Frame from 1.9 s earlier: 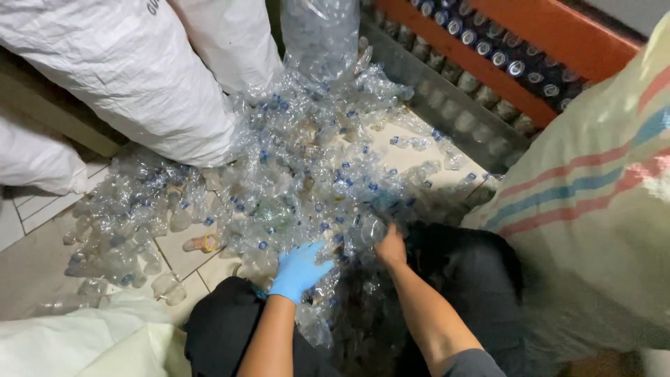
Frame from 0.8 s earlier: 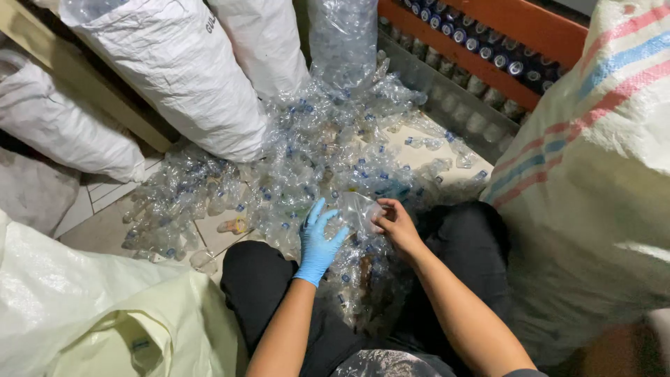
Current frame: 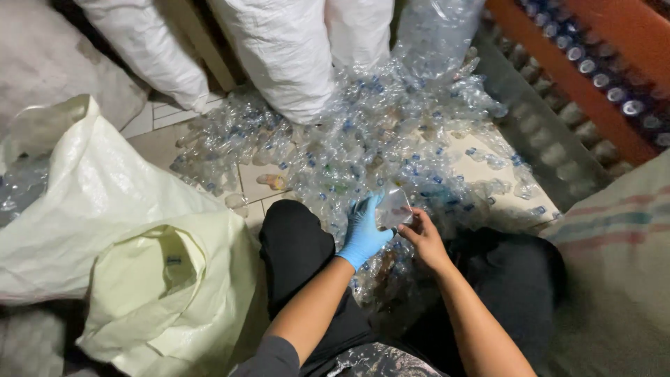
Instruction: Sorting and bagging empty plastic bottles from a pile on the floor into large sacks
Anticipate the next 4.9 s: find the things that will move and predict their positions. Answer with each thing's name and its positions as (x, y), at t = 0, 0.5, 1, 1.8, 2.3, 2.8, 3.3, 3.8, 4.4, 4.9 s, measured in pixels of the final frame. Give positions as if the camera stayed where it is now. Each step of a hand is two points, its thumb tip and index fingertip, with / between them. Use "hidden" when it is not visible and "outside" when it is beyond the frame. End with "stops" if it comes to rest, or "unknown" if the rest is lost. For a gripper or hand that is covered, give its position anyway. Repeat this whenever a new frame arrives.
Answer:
clear plastic cup: (394, 208) (287, 205) (168, 263) hidden hidden hidden hidden (163, 283) stops
blue-tinted plastic bottle: (440, 196) (440, 196) (440, 196) (440, 196) (440, 196) (440, 196) (443, 195) (426, 185) (417, 227) (416, 226)
left hand: (395, 234)/(385, 198) (275, 245)/(241, 223) (163, 295)/(108, 296) (378, 261)/(374, 227) (391, 251)/(388, 236) (388, 250)/(387, 231) (390, 242)/(386, 225) (396, 229)/(391, 186) (397, 245)/(400, 237) (413, 248)/(403, 238)
right hand: (398, 229)/(403, 211) (408, 222)/(409, 203) (393, 217)/(397, 195) (377, 294)/(370, 264) (382, 267)/(380, 251) (440, 211)/(456, 204) (444, 197)/(460, 193) (457, 194)/(468, 193) (438, 223)/(438, 192) (433, 212)/(440, 200)

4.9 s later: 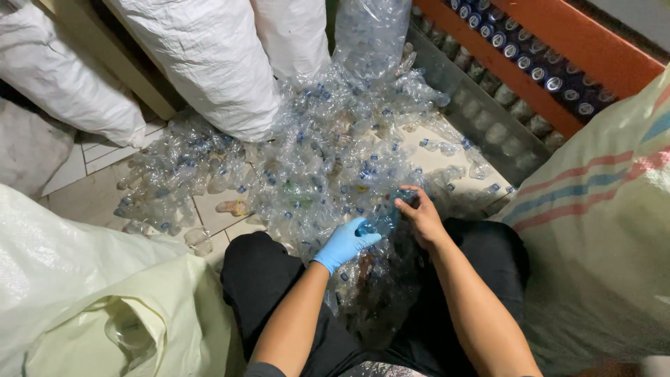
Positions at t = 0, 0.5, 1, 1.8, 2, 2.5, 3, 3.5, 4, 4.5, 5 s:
blue-tinted plastic bottle: (383, 217) (284, 209) (51, 358) (99, 353) stops
clear bottle with blue neck ring: hidden hidden hidden hidden hidden hidden hidden (362, 164) (371, 170) (355, 200) (348, 232)
left hand: (384, 239)/(372, 231) (283, 242)/(272, 222) outside/(35, 375) (160, 325)/(93, 314) (292, 248)/(250, 208) (351, 194)/(332, 158) (346, 200)/(333, 168) (346, 205)/(337, 179) (346, 207)/(331, 175) (362, 224)/(352, 201) (339, 226)/(360, 231)
right hand: (396, 201)/(401, 188) (396, 184)/(389, 175) (392, 175)/(380, 178) (381, 217)/(376, 215) (365, 260)/(363, 247) (364, 276)/(363, 265) (366, 219)/(367, 201) (366, 194)/(365, 172) (369, 177)/(377, 172) (384, 202)/(372, 201) (386, 219)/(379, 199)

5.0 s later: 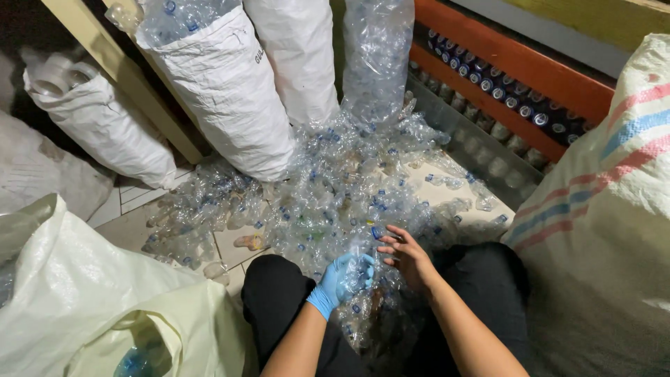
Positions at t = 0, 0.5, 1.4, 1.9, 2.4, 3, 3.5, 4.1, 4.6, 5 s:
clear bottle with blue neck ring: (360, 260) (370, 261) (375, 257) (367, 251) (367, 254) (379, 267) (377, 255) (381, 246) (330, 243) (127, 331)
left hand: (351, 254)/(372, 259) (360, 260)/(377, 274) (380, 272)/(372, 257) (367, 261)/(358, 249) (361, 260)/(360, 255) (369, 266)/(374, 267) (378, 272)/(375, 257) (384, 261)/(379, 254) (330, 262)/(324, 253) (143, 342)/(125, 333)
right hand: (395, 245)/(388, 227) (392, 265)/(376, 233) (377, 255)/(381, 239) (378, 260)/(386, 230) (397, 254)/(389, 229) (400, 271)/(384, 244) (388, 252)/(390, 243) (398, 234)/(395, 238) (399, 235)/(390, 235) (395, 227)/(388, 220)

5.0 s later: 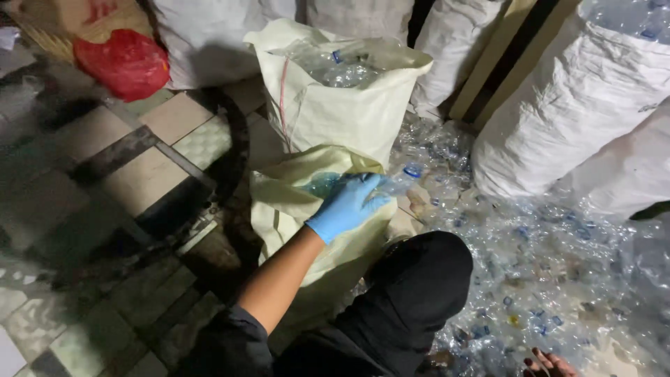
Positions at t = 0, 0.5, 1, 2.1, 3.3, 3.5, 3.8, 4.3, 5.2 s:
clear bottle with blue neck ring: (392, 183) (339, 187) (342, 189) hidden hidden hidden hidden hidden hidden
clear bottle with blue neck ring: hidden hidden hidden hidden hidden (544, 329) (562, 326) (539, 331) (512, 340)
left hand: (388, 198)/(385, 182) (335, 194)/(335, 163) (342, 185)/(339, 149) (554, 304)/(574, 268) (565, 270)/(569, 241) (557, 279)/(562, 253) (555, 306)/(540, 285) (530, 332)/(538, 337) (497, 362)/(506, 361)
right hand: (537, 362)/(540, 350) (551, 356)/(548, 342) (563, 362)/(551, 357) outside (525, 326)/(539, 325) (548, 328)/(568, 326) (567, 330)/(589, 322) (556, 356)/(606, 354) (532, 334)/(542, 338)

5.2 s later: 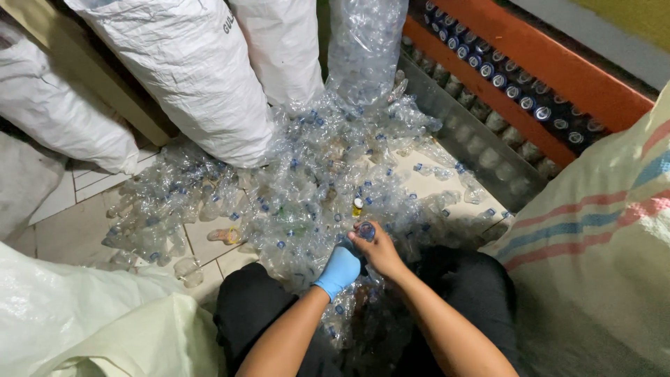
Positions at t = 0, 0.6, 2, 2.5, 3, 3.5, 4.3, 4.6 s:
clear bottle with blue neck ring: (357, 239) (359, 243) (79, 344) (101, 349) outside stops
left hand: (366, 263)/(370, 252) (377, 263)/(373, 264) (104, 339)/(89, 341) (103, 370)/(35, 362) (171, 318)/(141, 300) (320, 215)/(317, 203) (323, 211)/(315, 201) (325, 212)/(318, 201)
right hand: (348, 239)/(356, 229) (358, 243)/(356, 237) (360, 229)/(354, 226) (354, 237)/(348, 232) (353, 236)/(353, 229) (360, 287)/(364, 266) (370, 223)/(363, 204) (370, 212)/(369, 199)

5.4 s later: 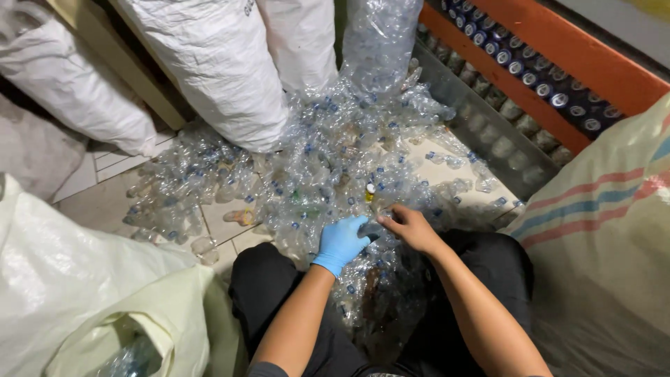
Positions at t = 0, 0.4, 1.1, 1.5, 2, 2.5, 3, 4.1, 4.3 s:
crumpled clear plastic bottle: (377, 224) (381, 233) (360, 222) (236, 256) (126, 316) (120, 347) (120, 347) hidden hidden
left hand: (366, 240)/(365, 228) (380, 250)/(380, 242) (362, 242)/(346, 230) (245, 267)/(225, 256) (127, 331)/(81, 316) (234, 282)/(209, 255) (359, 224)/(355, 209) (361, 239)/(353, 229) (358, 241)/(351, 225)
right hand: (381, 221)/(385, 219) (389, 240)/(380, 212) (389, 215)/(378, 198) (390, 203)/(380, 196) (387, 198)/(377, 196) (368, 251)/(368, 243) (365, 296)/(367, 289) (400, 262)/(402, 261) (394, 251)/(398, 247)

